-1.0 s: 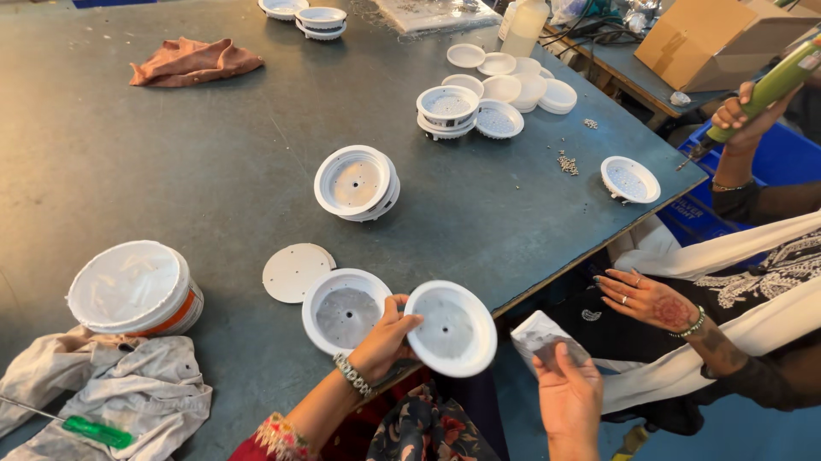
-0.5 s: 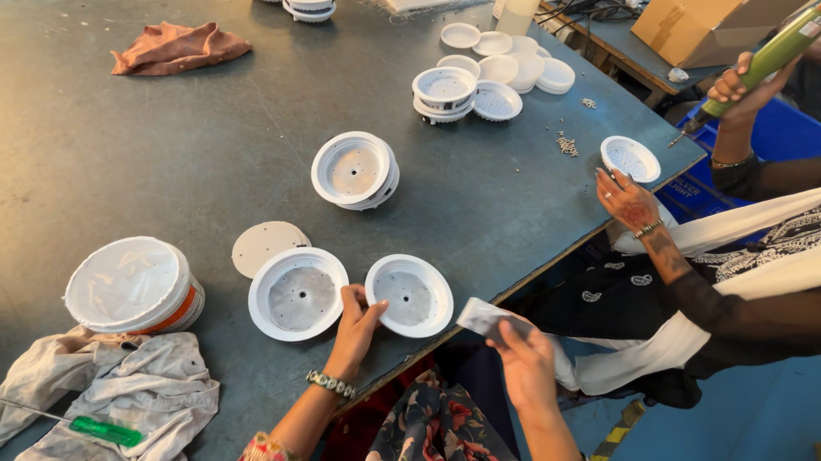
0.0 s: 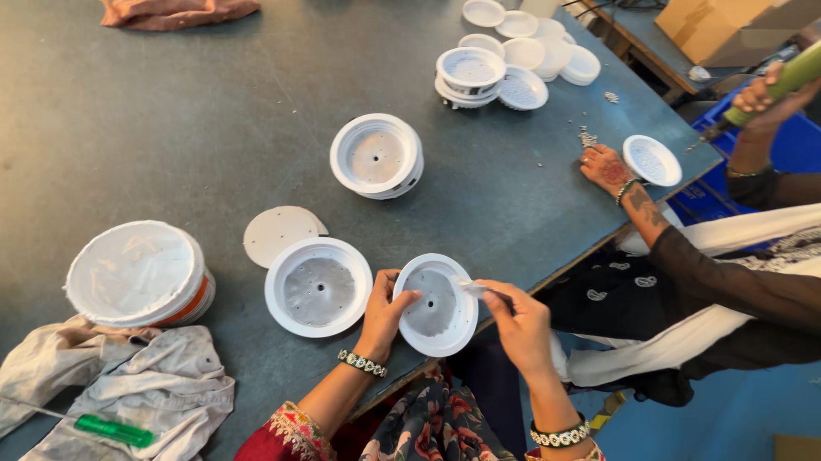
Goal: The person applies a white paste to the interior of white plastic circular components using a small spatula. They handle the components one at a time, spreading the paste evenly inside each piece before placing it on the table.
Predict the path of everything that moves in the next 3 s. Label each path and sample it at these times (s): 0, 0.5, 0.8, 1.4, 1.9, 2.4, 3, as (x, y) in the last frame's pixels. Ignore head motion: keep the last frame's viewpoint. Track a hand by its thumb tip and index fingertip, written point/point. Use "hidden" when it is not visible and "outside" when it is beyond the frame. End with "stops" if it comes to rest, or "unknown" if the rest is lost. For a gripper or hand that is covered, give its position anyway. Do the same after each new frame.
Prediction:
white plastic circular housing: (435, 305) (434, 309) (436, 310) (437, 308) (442, 304) (445, 322) (453, 328)
small flat spatula: (472, 288) (436, 281) (429, 283) (432, 311) (293, 253) hidden hidden
left hand: (416, 291)/(408, 277) (407, 284)/(410, 276) (407, 286)/(416, 277) (405, 284)/(412, 275) (419, 283)/(417, 266) (433, 284)/(434, 264) (451, 293)/(451, 276)
right hand: (486, 291)/(481, 279) (453, 299)/(440, 286) (439, 300)/(428, 286) (455, 322)/(440, 307) (346, 252)/(308, 245) (148, 246)/(119, 250) (137, 267)/(139, 268)

